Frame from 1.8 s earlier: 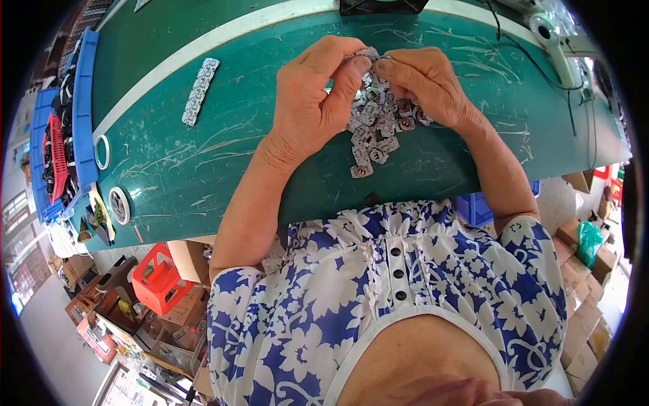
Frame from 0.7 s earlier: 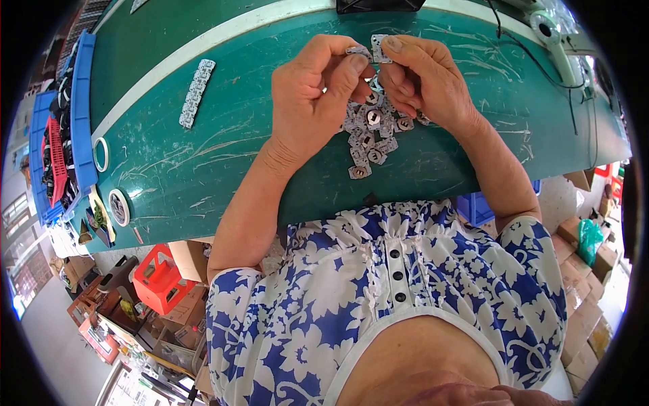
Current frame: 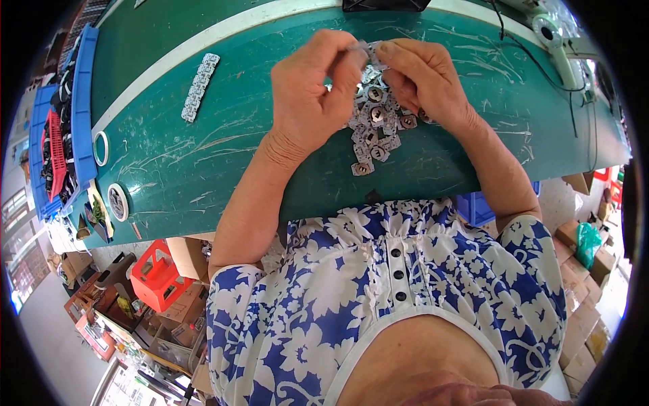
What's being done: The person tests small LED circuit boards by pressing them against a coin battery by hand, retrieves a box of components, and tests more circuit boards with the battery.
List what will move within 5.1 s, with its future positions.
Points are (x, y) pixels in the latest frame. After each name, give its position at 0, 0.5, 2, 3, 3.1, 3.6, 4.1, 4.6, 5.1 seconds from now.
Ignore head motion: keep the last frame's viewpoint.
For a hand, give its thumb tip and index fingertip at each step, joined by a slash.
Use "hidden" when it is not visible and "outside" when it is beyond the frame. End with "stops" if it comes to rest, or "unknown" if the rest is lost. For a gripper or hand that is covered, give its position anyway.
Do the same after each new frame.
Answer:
strip of small white LED circuit boards: (357, 51) (373, 61) hidden hidden hidden hidden hidden hidden hidden
strip of small white LED circuit boards: (201, 87) (201, 87) (201, 87) (358, 76) (359, 79) (362, 78) (357, 88) (350, 100) (355, 64)
left hand: (363, 60)/(360, 56) (372, 69)/(372, 74) (367, 72)/(356, 64) (363, 87)/(370, 70) (366, 91)/(372, 73) (364, 87)/(373, 77) (372, 97)/(380, 87) (367, 76)/(381, 80) (361, 68)/(362, 60)
right hand: (386, 48)/(398, 84) (381, 71)/(393, 89) (397, 50)/(416, 87) (397, 56)/(405, 89) (390, 65)/(404, 95) (399, 59)/(418, 91) (390, 81)/(400, 101) (397, 49)/(422, 95) (386, 53)/(394, 85)

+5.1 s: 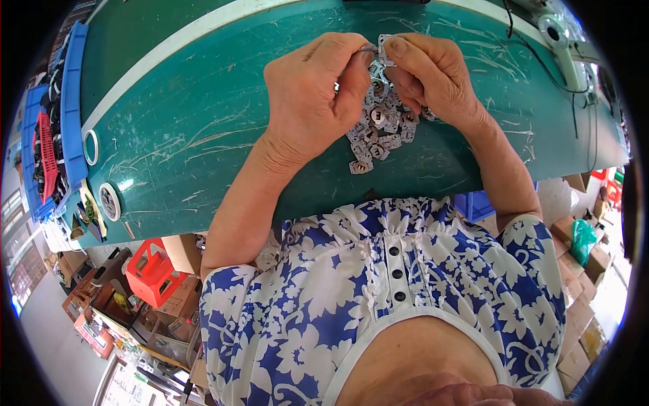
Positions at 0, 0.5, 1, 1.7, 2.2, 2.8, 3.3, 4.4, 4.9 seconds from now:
strip of small white LED circuit boards: (357, 56) (344, 51) (353, 71) (353, 58) (352, 45) (348, 56) (348, 60) (360, 68) (371, 57)
left hand: (363, 60)/(364, 52) (353, 60)/(357, 50) (361, 72)/(372, 70) (363, 54)/(373, 56) (355, 56)/(359, 44) (364, 57)/(365, 50) (358, 60)/(380, 47) (361, 90)/(358, 84) (372, 79)/(368, 78)
right hand: (391, 45)/(398, 79) (383, 40)/(399, 77) (390, 65)/(402, 90) (399, 32)/(416, 77) (393, 36)/(409, 74) (396, 34)/(414, 74) (398, 47)/(413, 76) (389, 77)/(405, 94) (401, 65)/(416, 87)

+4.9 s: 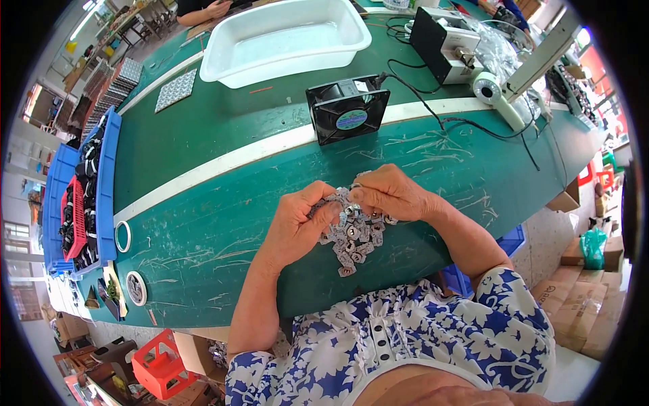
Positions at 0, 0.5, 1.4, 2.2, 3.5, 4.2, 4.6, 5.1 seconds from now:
strip of small white LED circuit boards: (331, 200) (332, 201) (318, 172) (333, 183) (339, 195) (333, 205) stops
left hand: (340, 208)/(338, 208) (342, 208)/(340, 212) (320, 179)/(321, 170) (332, 191)/(332, 182) (337, 200)/(340, 193) (336, 208)/(345, 176) stops
right hand: (354, 196)/(371, 206) (353, 206)/(369, 212) (334, 221)/(340, 225) (353, 173)/(366, 197) (355, 179)/(368, 199) (350, 204)/(365, 218) (352, 194)/(369, 212) (353, 198)/(366, 213)

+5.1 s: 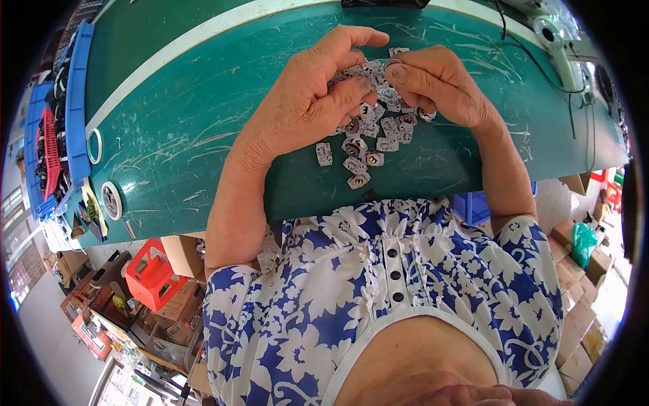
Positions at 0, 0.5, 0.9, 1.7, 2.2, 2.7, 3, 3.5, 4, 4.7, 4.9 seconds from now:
strip of small white LED circuit boards: (360, 72) (360, 81) (360, 65) (364, 43) (360, 41) (371, 45) (366, 40) (365, 37) (348, 61) (357, 54) (359, 55)
left hand: (362, 82)/(385, 42) (364, 89)/(388, 51) (373, 76)/(387, 46) (367, 52)/(369, 44) (362, 51)/(364, 41) (369, 57)/(370, 43) (363, 49)/(365, 38) (361, 45)/(367, 35) (352, 67)/(358, 63) (355, 55)/(360, 54) (359, 61)/(363, 60)
right hand: (391, 71)/(401, 98) (395, 69)/(409, 102) (389, 73)/(395, 86) (397, 33)/(404, 71) (406, 30)/(414, 70) (407, 26)/(418, 69) (403, 35)/(418, 73) (403, 45)/(417, 77) (370, 62)/(387, 78) (385, 48)/(401, 88) (387, 57)/(401, 90)

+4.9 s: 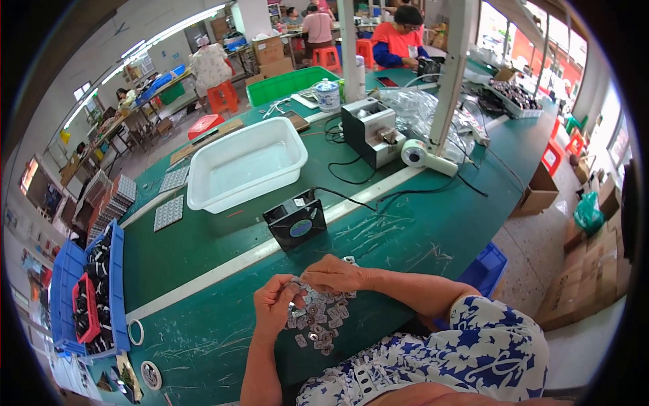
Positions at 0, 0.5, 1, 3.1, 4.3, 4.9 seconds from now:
strip of small white LED circuit boards: (294, 282) (298, 284) (295, 278) (303, 271) (301, 275) (296, 274)
left hand: (295, 285)/(298, 283) (298, 290)/(302, 287) (295, 286)/(287, 269) (305, 275)/(307, 273) (300, 281)/(297, 277) (297, 279)/(294, 276)
right hand: (305, 278)/(323, 290) (307, 275)/(326, 289) (306, 277)/(320, 290) (315, 268)/(329, 275) (309, 266)/(328, 279) (306, 264)/(325, 281)

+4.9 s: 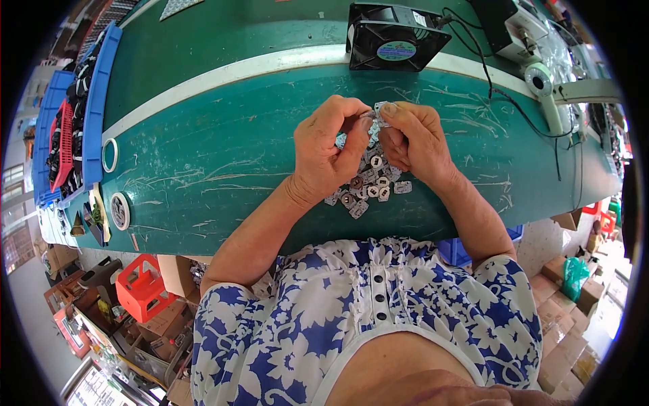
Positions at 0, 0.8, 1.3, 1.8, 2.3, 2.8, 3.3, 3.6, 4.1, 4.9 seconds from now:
pile of small LED circuit boards: (369, 177) (369, 177) (369, 177) (369, 177) (376, 157) (451, 165) (507, 233) (465, 223) stops
left hand: (364, 122)/(364, 115) (371, 123)/(371, 120) (371, 121)/(376, 122) (374, 133)/(366, 125) unknown
right hand: (388, 106)/(402, 144) (382, 123)/(389, 140) (392, 110)/(406, 152) (399, 100)/(402, 145) (424, 111)/(414, 107) (478, 157)/(475, 148) (529, 231)/(527, 221) (519, 243)/(514, 232) (516, 208)/(514, 201) (506, 212)/(491, 222)

